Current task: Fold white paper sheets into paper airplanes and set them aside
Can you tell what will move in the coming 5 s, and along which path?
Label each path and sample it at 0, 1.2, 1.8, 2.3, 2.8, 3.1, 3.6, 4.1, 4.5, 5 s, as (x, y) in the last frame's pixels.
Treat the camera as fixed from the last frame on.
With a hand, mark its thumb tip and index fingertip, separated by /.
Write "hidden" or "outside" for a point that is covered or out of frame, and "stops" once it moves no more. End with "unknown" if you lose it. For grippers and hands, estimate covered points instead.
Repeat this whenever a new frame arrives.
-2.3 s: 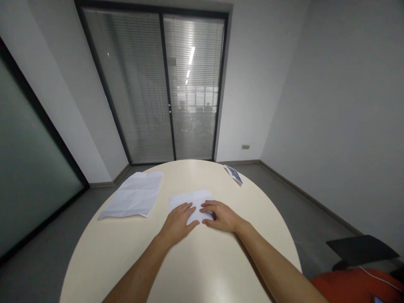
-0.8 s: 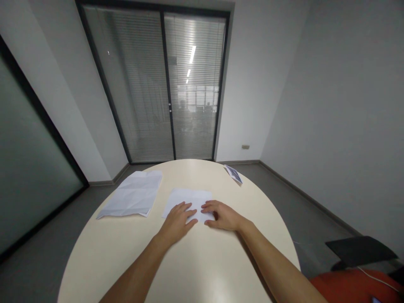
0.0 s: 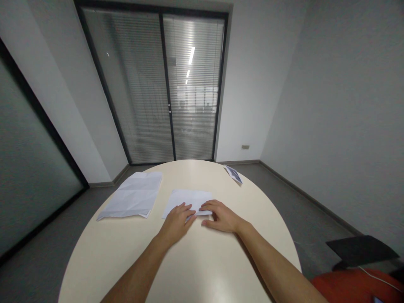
folded white paper sheet: (191, 202) (195, 201) (196, 201) (198, 201) (199, 203) (198, 204) (198, 206) (197, 206) (196, 206) (199, 206)
left hand: (194, 217)/(196, 213) (194, 214)/(195, 217) (196, 216)/(200, 210) (196, 215)/(199, 208) (201, 224)/(207, 215) (201, 225)/(205, 215) (199, 226)/(206, 216) (196, 224)/(205, 216) (198, 225)/(204, 217) (201, 228)/(206, 216)
right hand: (204, 224)/(198, 211) (214, 203)/(210, 196) (215, 207)/(209, 204) (202, 220)/(200, 204) (207, 216)/(199, 207) (209, 212)/(205, 202) (212, 209)/(211, 198) (205, 226)/(208, 199) (211, 209)/(210, 201) (212, 211)/(213, 198)

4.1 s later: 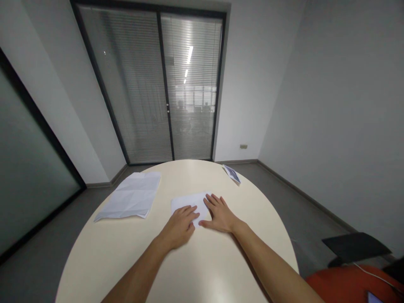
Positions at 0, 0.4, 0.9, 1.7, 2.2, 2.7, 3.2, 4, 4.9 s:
left hand: (191, 225)/(200, 216) (193, 225)/(199, 218) (196, 228)/(201, 217) (198, 227)/(203, 214) (200, 225)/(203, 212) (199, 225)/(201, 211) (198, 226)/(200, 211) (196, 227)/(199, 212) (195, 220)/(194, 206)
right hand: (200, 226)/(204, 199) (206, 209)/(205, 202) (207, 211)/(208, 198) (207, 216)/(207, 200) (208, 215)/(212, 217) (206, 217)/(202, 209) (203, 221)/(203, 202) (204, 215)/(203, 202) (205, 216)/(203, 202)

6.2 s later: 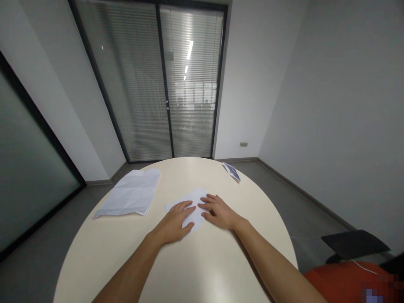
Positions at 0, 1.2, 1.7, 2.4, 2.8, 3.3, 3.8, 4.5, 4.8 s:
left hand: (191, 224)/(196, 208) (193, 223)/(198, 209) (188, 213)/(191, 207) (186, 209)/(188, 199) (188, 212)/(192, 204) (189, 213)/(192, 206) (193, 217)/(190, 204) stops
right hand: (203, 215)/(197, 205) (200, 224)/(195, 211) (203, 219)/(201, 219) (205, 224)/(199, 216) (205, 225)/(196, 207) (205, 224)/(198, 216) (205, 218)/(196, 215) stops

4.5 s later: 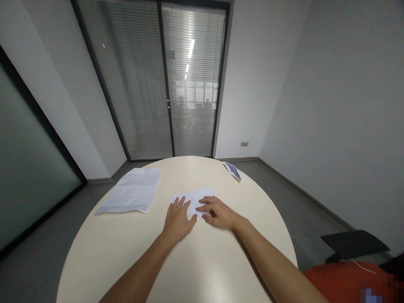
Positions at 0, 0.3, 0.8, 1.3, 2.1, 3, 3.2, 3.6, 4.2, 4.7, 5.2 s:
folded white paper sheet: (194, 202) (194, 202) (194, 203) (196, 206) (198, 213) (204, 222) (205, 222) (197, 212) (196, 208) stops
left hand: (194, 215)/(190, 202) (194, 214)/(191, 202) (201, 216)/(190, 203) (191, 211)/(190, 201) (187, 208)/(189, 204) (196, 221)/(205, 220) (199, 224)/(207, 224) (198, 216)/(196, 209) (196, 219)/(196, 205) (196, 219)/(198, 206) (197, 221)/(200, 209)
right hand: (204, 218)/(197, 210) (204, 217)/(197, 210) (204, 217)/(198, 203) (205, 216)/(203, 219) (206, 218)/(200, 214) (206, 214)/(199, 202) (207, 213)/(202, 198) (209, 204)/(207, 200) (204, 220)/(198, 207) (203, 221)/(199, 206) (201, 225)/(200, 200)

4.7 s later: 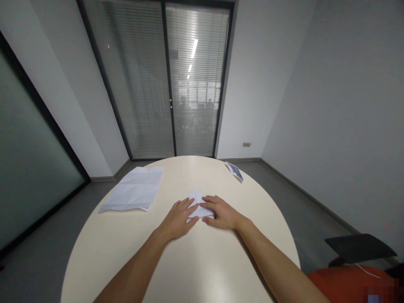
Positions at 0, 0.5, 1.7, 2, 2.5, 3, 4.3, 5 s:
folded white paper sheet: (197, 207) (199, 208) (199, 210) (199, 210) (197, 208) (195, 207) (197, 213) (195, 215)
left hand: (197, 218)/(199, 205) (198, 221)/(201, 209) (189, 209)/(195, 201) (189, 210)/(198, 206) (193, 212)/(197, 207) (199, 215)/(200, 207) stops
right hand: (204, 220)/(200, 206) (202, 224)/(201, 200) (210, 206)/(203, 200) (214, 205)/(203, 201) (201, 212)/(196, 200) (204, 212)/(199, 203) (207, 208)/(201, 202) (216, 208)/(203, 204)

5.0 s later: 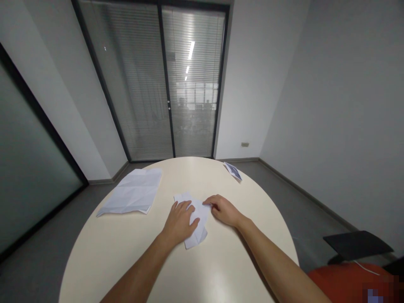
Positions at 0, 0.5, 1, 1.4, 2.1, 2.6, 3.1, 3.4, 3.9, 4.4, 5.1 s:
folded white paper sheet: (194, 216) (194, 212) (194, 207) (196, 203) (200, 197) (199, 204) (199, 206) (200, 205) (200, 214) (202, 214) (197, 210)
left hand: (196, 218)/(196, 211) (194, 216)/(198, 213) (199, 221)/(198, 217) (195, 213)/(200, 211) (184, 200)/(186, 196) (181, 200)/(181, 195) (181, 207)/(183, 198) (189, 210)/(194, 203) (197, 215)/(198, 215) (199, 218)/(201, 210) (195, 215)/(199, 208)
right hand: (215, 209)/(203, 205) (212, 209)/(205, 208) (206, 210)/(204, 209) (211, 207)/(206, 204) (216, 194)/(215, 188) (216, 196)/(216, 188) (217, 199)/(216, 192) (216, 199)/(215, 194) (202, 211)/(194, 202) (207, 208)/(200, 200) (210, 204)/(207, 198)

